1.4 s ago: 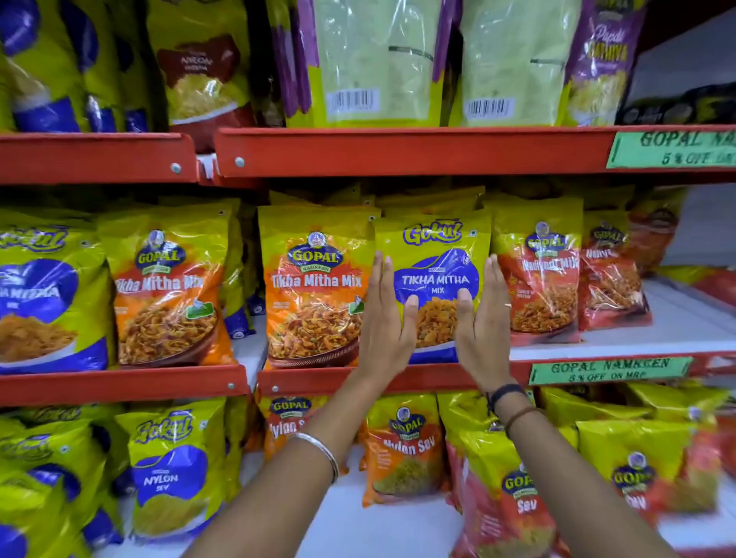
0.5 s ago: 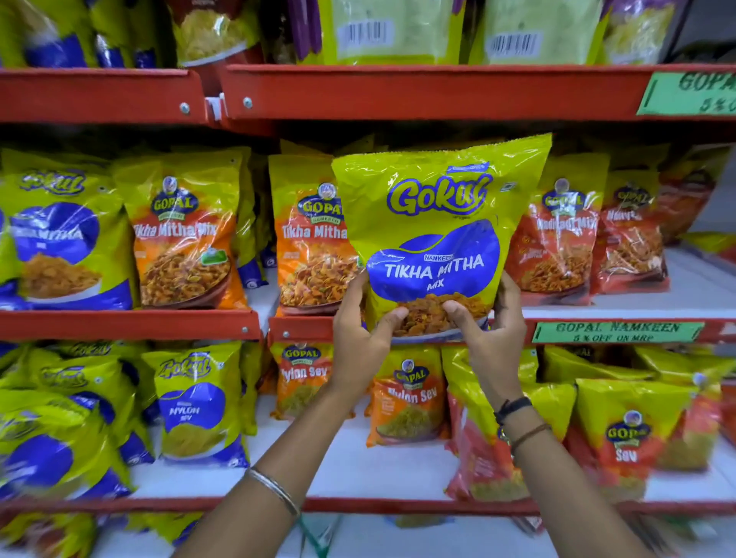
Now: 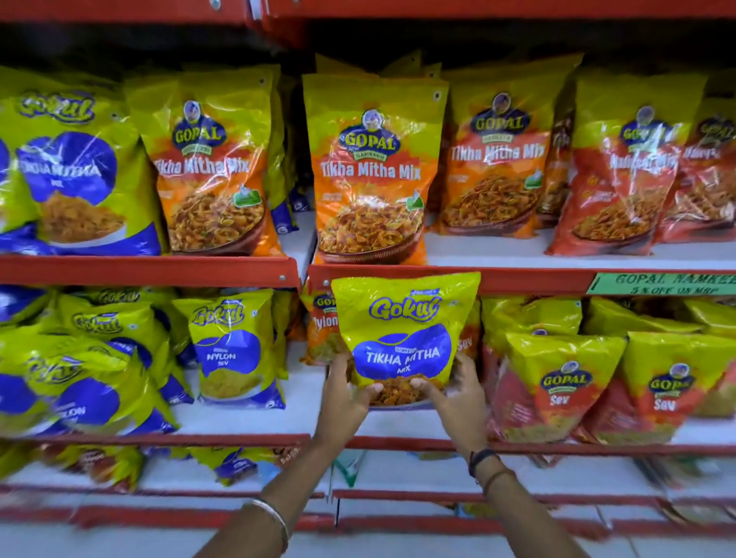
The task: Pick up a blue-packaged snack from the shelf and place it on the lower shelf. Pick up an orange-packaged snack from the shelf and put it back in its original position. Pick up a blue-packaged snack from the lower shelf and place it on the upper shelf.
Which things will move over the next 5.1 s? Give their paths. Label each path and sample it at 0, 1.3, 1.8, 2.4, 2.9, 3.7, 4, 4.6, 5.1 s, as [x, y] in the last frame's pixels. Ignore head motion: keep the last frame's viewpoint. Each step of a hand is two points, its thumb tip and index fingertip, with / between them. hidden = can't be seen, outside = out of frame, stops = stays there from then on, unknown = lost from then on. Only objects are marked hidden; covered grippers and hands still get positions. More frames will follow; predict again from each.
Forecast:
yellow and blue Gokul Tikha Mitha Mix packet: [403, 343] [386, 372] [386, 372] [386, 372] [386, 372] [386, 372] [386, 372] [386, 372] [386, 364]
yellow and orange Gopal Tikha Mitha Mix packet: [208, 166] [208, 166] [204, 167] [234, 225] [261, 289] [490, 156] [527, 170] [510, 176] [510, 176]
left hand: [383, 381]/[366, 349] [185, 202]/[162, 188] [192, 214]/[181, 200] [200, 286]/[187, 258] [245, 339]/[221, 321] [460, 227]/[405, 195] [506, 219]/[457, 191] [451, 250]/[440, 229] [374, 397]/[352, 366]
right hand: [412, 383]/[439, 353] [246, 219]/[269, 200] [217, 219]/[247, 195] [260, 293]/[276, 265] [293, 346]/[304, 318] [503, 232]/[523, 198] [540, 229]/[558, 201] [527, 251]/[542, 238] [408, 394]/[427, 374]

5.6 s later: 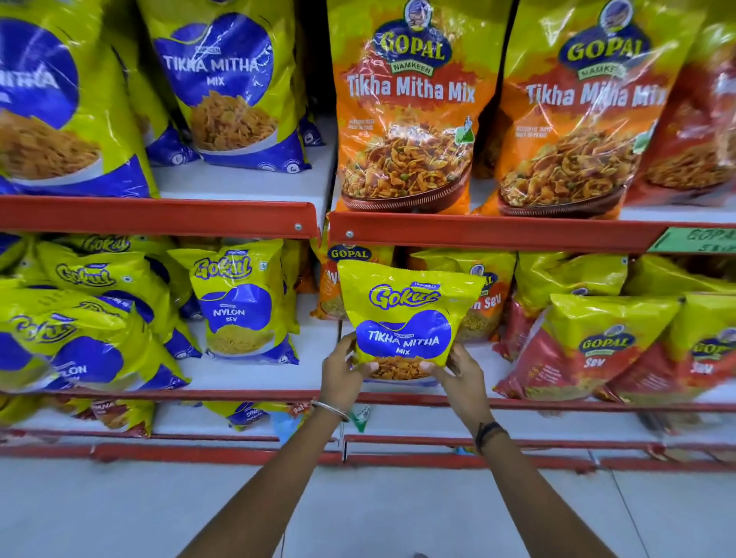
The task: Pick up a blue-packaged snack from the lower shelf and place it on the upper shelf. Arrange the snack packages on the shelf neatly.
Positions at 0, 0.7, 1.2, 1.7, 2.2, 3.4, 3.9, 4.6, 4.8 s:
yellow and blue Gokul Tikha Mitha Mix packet: [405, 328] [313, 243] [276, 192] [223, 91] [231, 99] [210, 83] [211, 89] stops
yellow and orange Gopal Tikha Mitha Mix packet: [592, 94] [592, 94] [592, 94] [592, 94] [592, 94] [592, 94] [592, 94] [577, 106] [572, 109]
left hand: [376, 368]/[367, 336] [256, 300]/[245, 281] [203, 257]/[200, 230] [179, 146]/[158, 119] [117, 34]/[127, 33] [215, 122]/[184, 57] [407, 135]/[398, 77] [536, 18]/[498, 23] [525, 18]/[516, 20]
right hand: [422, 365]/[429, 341] [341, 298]/[351, 265] [303, 247]/[329, 209] [243, 145]/[266, 108] [257, 7]/[274, 27] [254, 113]/[269, 57] [434, 134]/[451, 85] [682, 29]/[675, 51] [673, 22]/[666, 55]

